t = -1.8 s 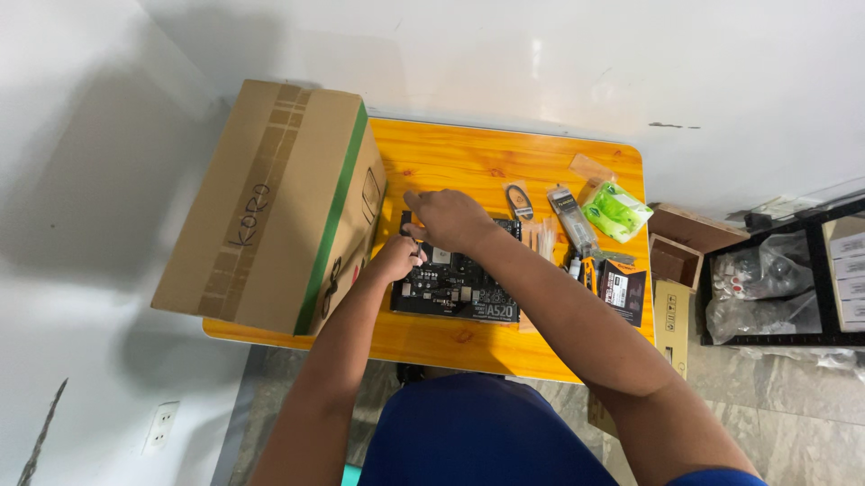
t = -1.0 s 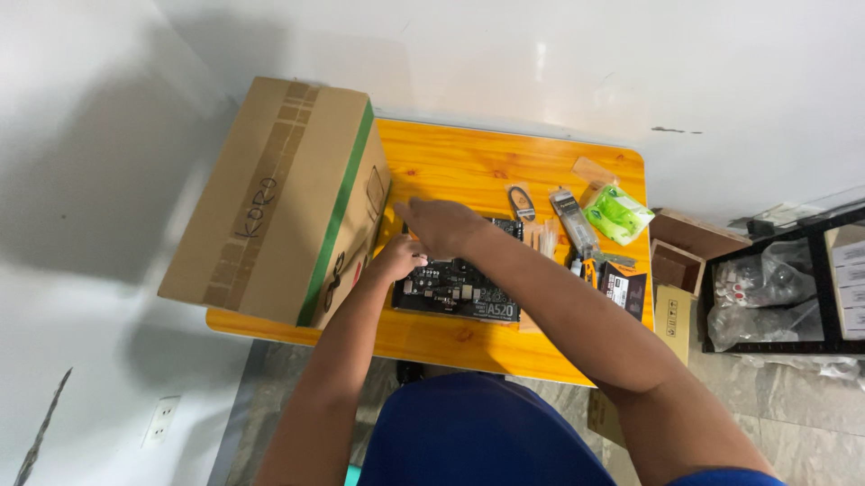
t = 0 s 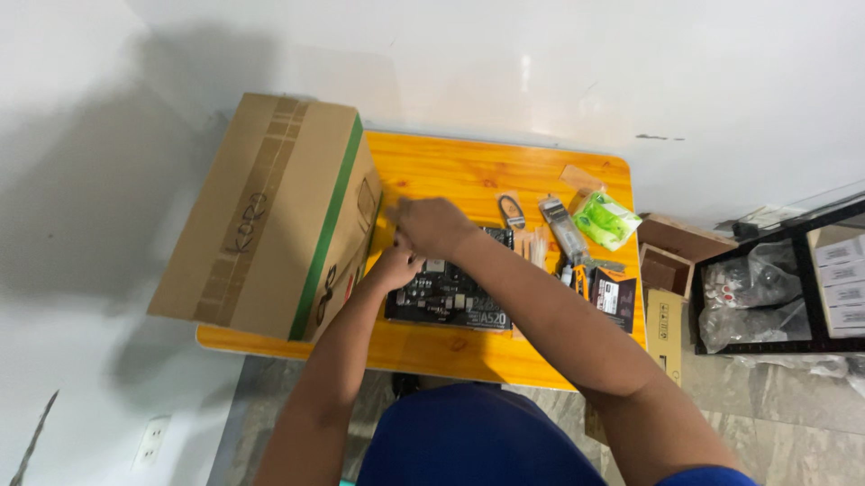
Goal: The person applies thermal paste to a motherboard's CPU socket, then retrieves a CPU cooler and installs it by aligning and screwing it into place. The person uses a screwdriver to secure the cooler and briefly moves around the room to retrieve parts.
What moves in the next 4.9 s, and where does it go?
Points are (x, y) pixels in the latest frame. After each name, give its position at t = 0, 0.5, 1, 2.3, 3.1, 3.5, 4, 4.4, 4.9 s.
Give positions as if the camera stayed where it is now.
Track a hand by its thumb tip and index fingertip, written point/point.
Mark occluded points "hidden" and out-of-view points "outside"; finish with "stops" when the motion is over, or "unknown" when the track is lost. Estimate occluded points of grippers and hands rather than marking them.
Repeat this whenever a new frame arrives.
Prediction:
orange-handled screwdriver: (403, 243) (402, 240) (400, 245) hidden (401, 237) (400, 248) (407, 249) (413, 245) (427, 233)
left hand: (425, 255)/(415, 247) (420, 254)/(413, 256) (417, 253)/(411, 262) (414, 263)/(413, 258) (401, 255)/(409, 250) (414, 258)/(401, 246) (411, 277)/(406, 257) (416, 274)/(406, 270) (419, 264)/(408, 263)
right hand: (398, 256)/(395, 224) (391, 240)/(392, 205) (381, 236)/(396, 211) (381, 252)/(385, 217) (398, 250)/(395, 225) (402, 256)/(395, 246) (414, 263)/(402, 252) (421, 256)/(407, 246) (431, 240)/(420, 229)

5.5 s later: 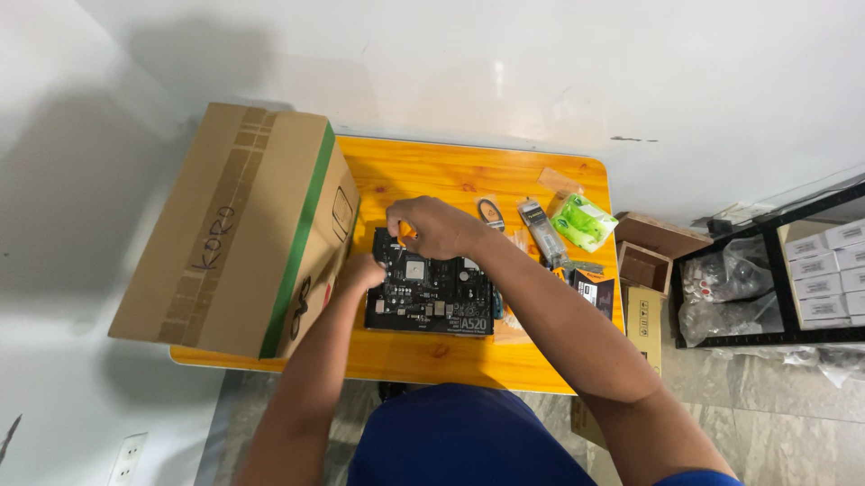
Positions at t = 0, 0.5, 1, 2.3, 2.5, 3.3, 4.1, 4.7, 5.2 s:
orange-handled screwdriver: (406, 238) (414, 236) (444, 229) (448, 228) (445, 229) (443, 237) stops
left hand: (384, 265)/(373, 265) (355, 295)/(355, 291) (359, 288)/(359, 286) (442, 252)/(443, 250) (440, 251)/(441, 252) (448, 249)/(441, 247) (445, 239)/(444, 243) (444, 243)/(437, 241) (444, 244)/(443, 251)
right hand: (408, 244)/(397, 232) (415, 240)/(407, 230) (442, 236)/(436, 224) (448, 233)/(442, 221) (437, 231)/(443, 216) (433, 235)/(438, 213) (419, 233)/(437, 209) (420, 233)/(430, 209) (422, 241)/(429, 210)

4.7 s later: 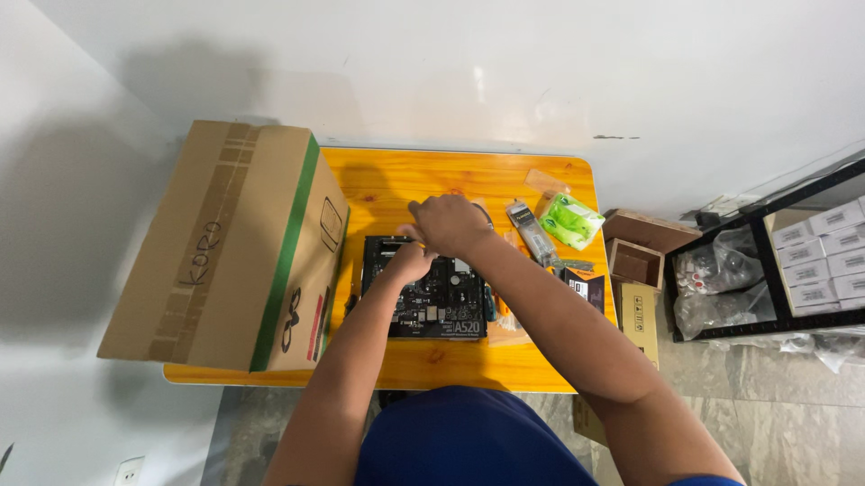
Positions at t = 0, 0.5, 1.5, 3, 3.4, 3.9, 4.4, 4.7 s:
orange-handled screwdriver: (426, 242) (428, 241) (432, 245) (429, 260) (430, 258) (430, 264) stops
left hand: (435, 248)/(428, 247) (436, 250)/(435, 256) (427, 264)/(432, 263) (428, 283)/(435, 281) (429, 283)/(436, 281) (428, 284)/(436, 282) (436, 287)/(442, 268) (445, 281)/(436, 279)
right hand: (409, 239)/(418, 215) (412, 247)/(417, 216) (429, 237)/(424, 222) (427, 253)/(427, 236) (425, 253)/(428, 236) (416, 255)/(435, 242) (433, 286)/(406, 260) (444, 292)/(410, 248)

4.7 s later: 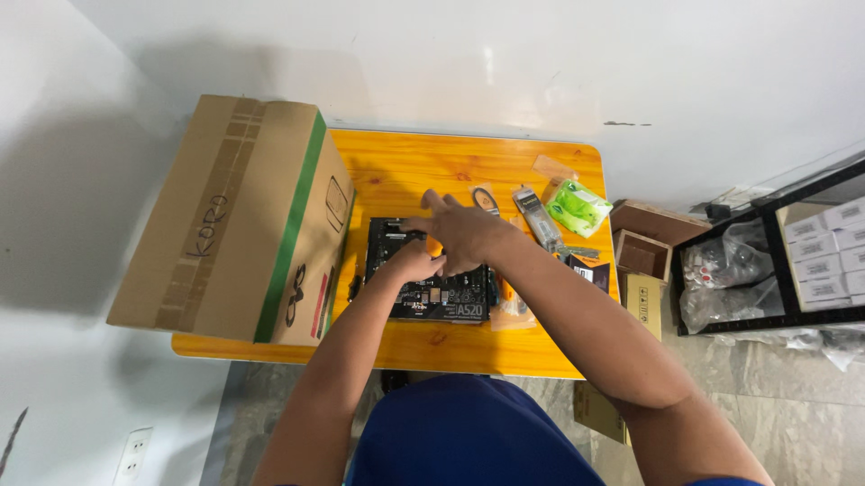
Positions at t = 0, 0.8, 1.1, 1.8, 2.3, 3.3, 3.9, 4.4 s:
orange-handled screwdriver: (434, 248) (430, 243) (432, 244) (485, 208) (519, 203) (537, 265) (517, 274) hidden
left hand: (449, 265)/(440, 263) (446, 251)/(443, 256) (431, 270)/(432, 267) (432, 261)/(422, 261) (430, 258)/(422, 259) (355, 269)/(358, 273) (368, 249)/(369, 254) (555, 288)/(553, 283)
right hand: (447, 274)/(415, 229) (432, 248)/(423, 225) (431, 240)/(429, 225) (476, 209)/(481, 196) (510, 201)/(519, 191) (544, 265)/(551, 268) (507, 286)/(527, 268) (547, 308)/(550, 302)

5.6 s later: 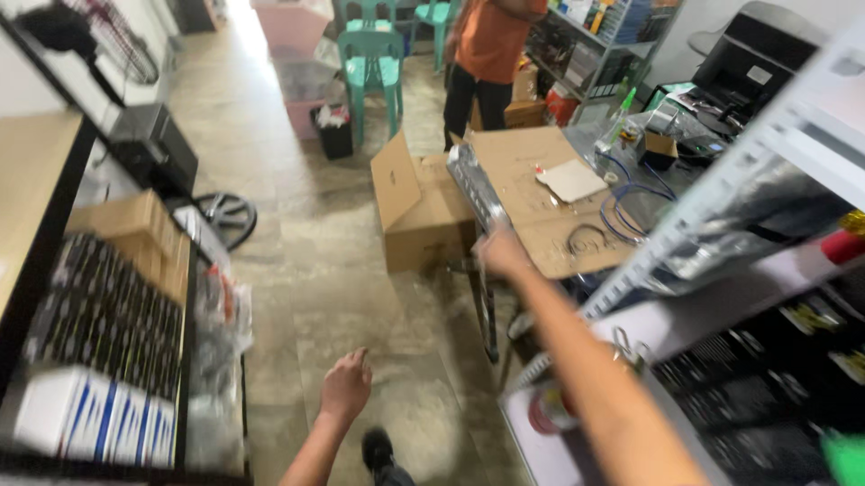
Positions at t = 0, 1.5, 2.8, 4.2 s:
left hand: (368, 366)/(363, 348) (361, 93)/(367, 90) (516, 26)/(519, 25) outside
right hand: (473, 246)/(482, 235) (373, 100)/(378, 100) outside outside

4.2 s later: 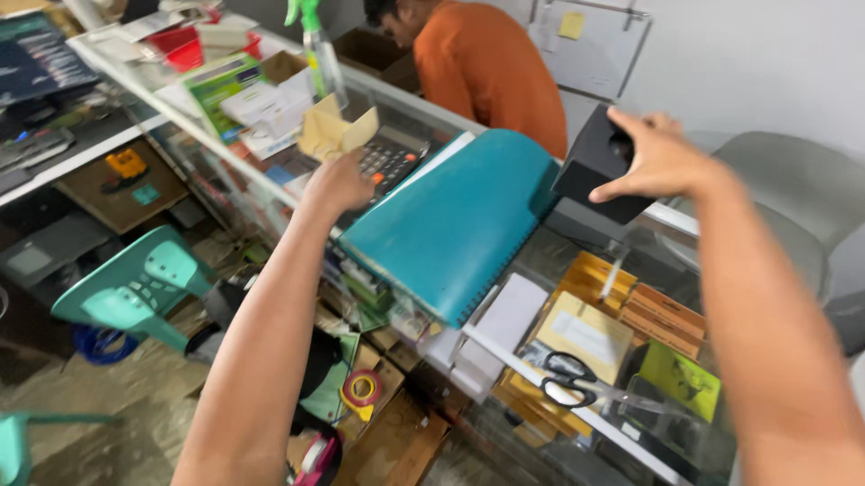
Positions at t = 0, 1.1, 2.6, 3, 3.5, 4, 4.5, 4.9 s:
black CPU cooler box: (608, 165) outside hidden hidden hidden hidden hidden hidden
small tan cardboard insert: (337, 131) (287, 167) hidden hidden hidden hidden hidden hidden
left hand: (369, 178)/(360, 145) outside unknown
right hand: (600, 203)/(611, 111) (267, 328)/(248, 279) unknown

